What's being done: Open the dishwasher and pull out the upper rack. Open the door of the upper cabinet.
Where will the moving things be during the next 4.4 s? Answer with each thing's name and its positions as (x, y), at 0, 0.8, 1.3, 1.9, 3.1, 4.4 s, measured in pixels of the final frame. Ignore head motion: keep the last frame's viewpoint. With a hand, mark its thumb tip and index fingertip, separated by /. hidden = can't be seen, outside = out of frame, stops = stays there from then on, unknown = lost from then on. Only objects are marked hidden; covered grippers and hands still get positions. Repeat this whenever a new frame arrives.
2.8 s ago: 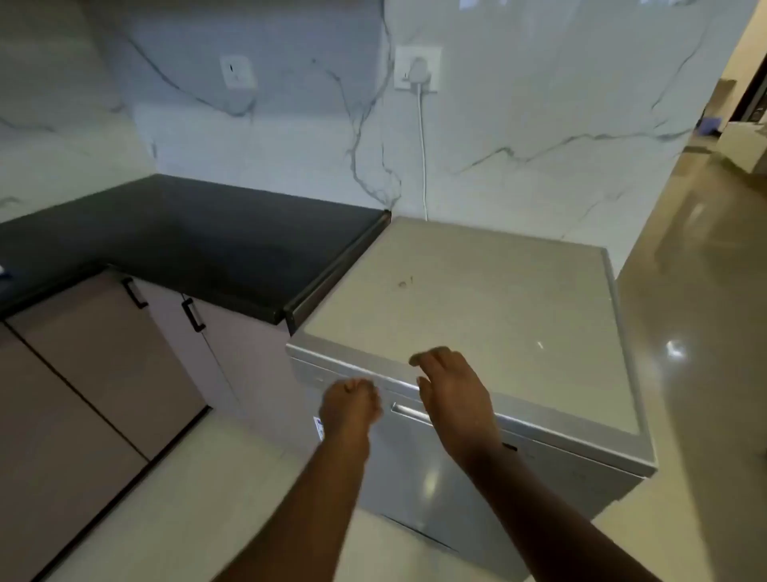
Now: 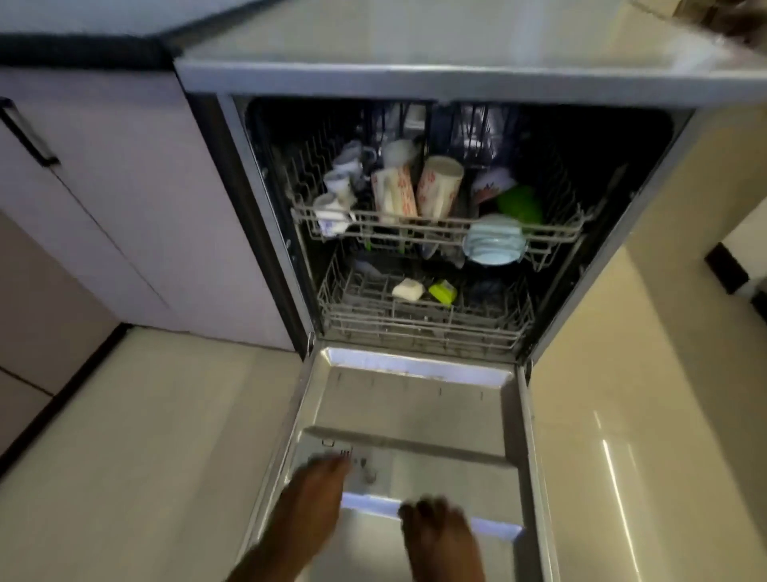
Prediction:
upper wire dishwasher rack: (437, 204) (435, 222) (430, 265) (420, 307) hidden hidden

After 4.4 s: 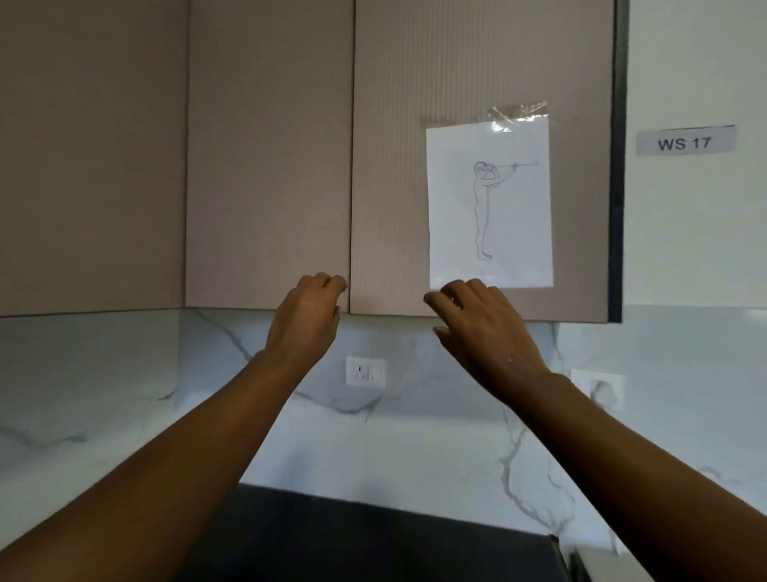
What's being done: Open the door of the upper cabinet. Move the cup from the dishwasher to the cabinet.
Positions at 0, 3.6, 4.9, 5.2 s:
brown upper cabinet door: (485, 156) outside hidden hidden
left hand: (327, 311)/(338, 293) (482, 407)/(493, 387) unknown
right hand: (448, 331)/(438, 304) outside unknown

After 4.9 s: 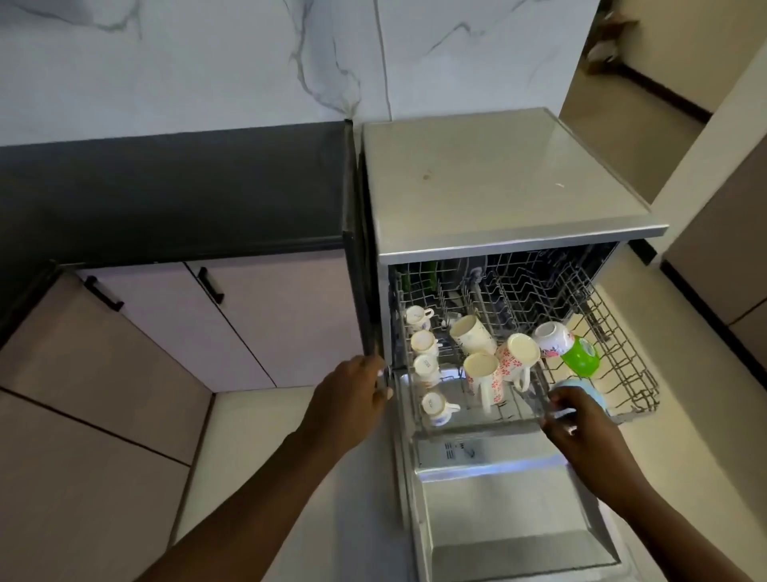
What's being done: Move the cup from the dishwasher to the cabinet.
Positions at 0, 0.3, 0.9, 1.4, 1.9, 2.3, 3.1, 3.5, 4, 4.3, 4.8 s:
white mug with red flowers: (483, 378) (483, 378) (489, 372) (473, 282) outside hidden outside outside outside outside outside
white mug with red flowers: (518, 359) (518, 359) (534, 344) (538, 253) outside outside outside outside outside outside outside
left hand: (391, 380)/(386, 354) (489, 389)/(461, 359) (509, 377)/(468, 351) (495, 301)/(461, 258) outside unknown
right hand: (543, 424)/(548, 398) (530, 381)/(537, 340) (535, 359)/(541, 315) (529, 271)/(549, 215) outside unknown

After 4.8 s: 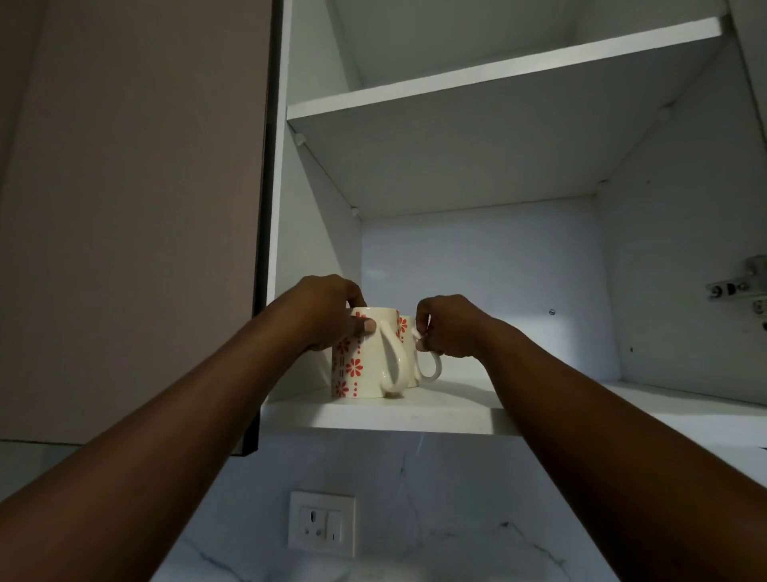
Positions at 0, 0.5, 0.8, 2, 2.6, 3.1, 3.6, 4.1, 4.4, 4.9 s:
white mug with red flowers: (366, 353) (369, 355) (376, 356) (333, 374) stops
left hand: (377, 323)/(366, 308) (391, 329)/(367, 309) (393, 329)/(368, 299) unknown
right hand: (419, 343)/(423, 332) (428, 354)/(415, 324) (427, 305)/(421, 297) unknown

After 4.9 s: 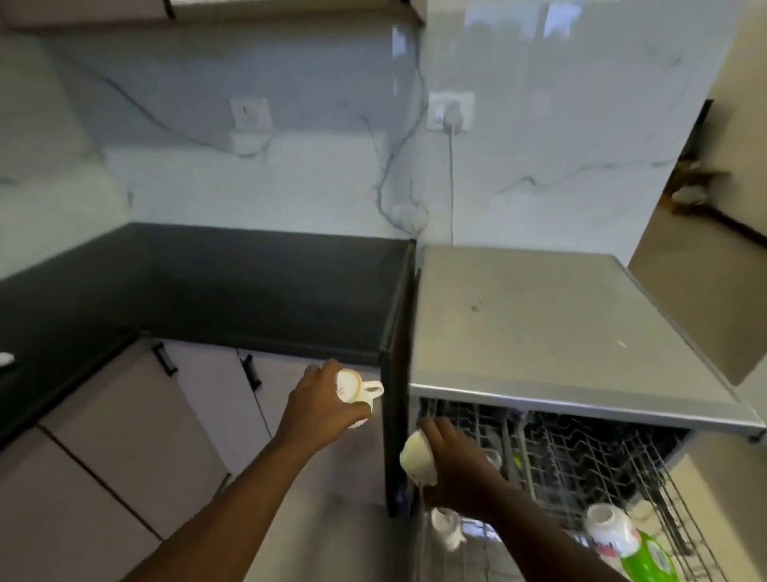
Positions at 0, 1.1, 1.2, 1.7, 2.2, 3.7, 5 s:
cream mug with black pattern: (422, 458) outside outside outside stops
small white cup with blue flowers: (355, 394) outside outside outside outside outside outside
left hand: (370, 404)/(346, 373) outside outside outside outside outside (347, 371)/(343, 356)
right hand: (422, 493)/(416, 417) outside outside outside outside outside (397, 382)/(395, 346)

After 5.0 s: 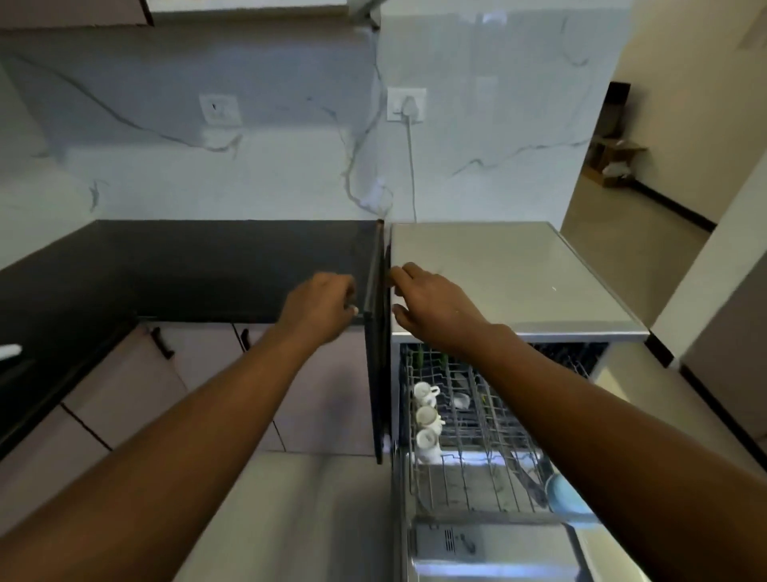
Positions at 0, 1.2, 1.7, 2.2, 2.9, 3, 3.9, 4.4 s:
small white cup with orange print: (428, 445) (438, 423) (445, 435) (428, 375) (62, 174) (59, 125) outside outside
small floral cup with yellow base: (429, 420) (425, 417) (465, 402) (458, 379) (185, 97) (165, 43) outside outside
left hand: (357, 306)/(352, 296) (431, 447)/(425, 422) (438, 445)/(433, 436) (429, 396)/(419, 374) (138, 176)/(105, 138) (132, 135)/(99, 101) outside outside
right hand: (395, 305)/(390, 283) (438, 422)/(418, 401) (460, 416)/(459, 381) (454, 397)/(457, 360) (174, 126)/(208, 48) (154, 78)/outside outside outside

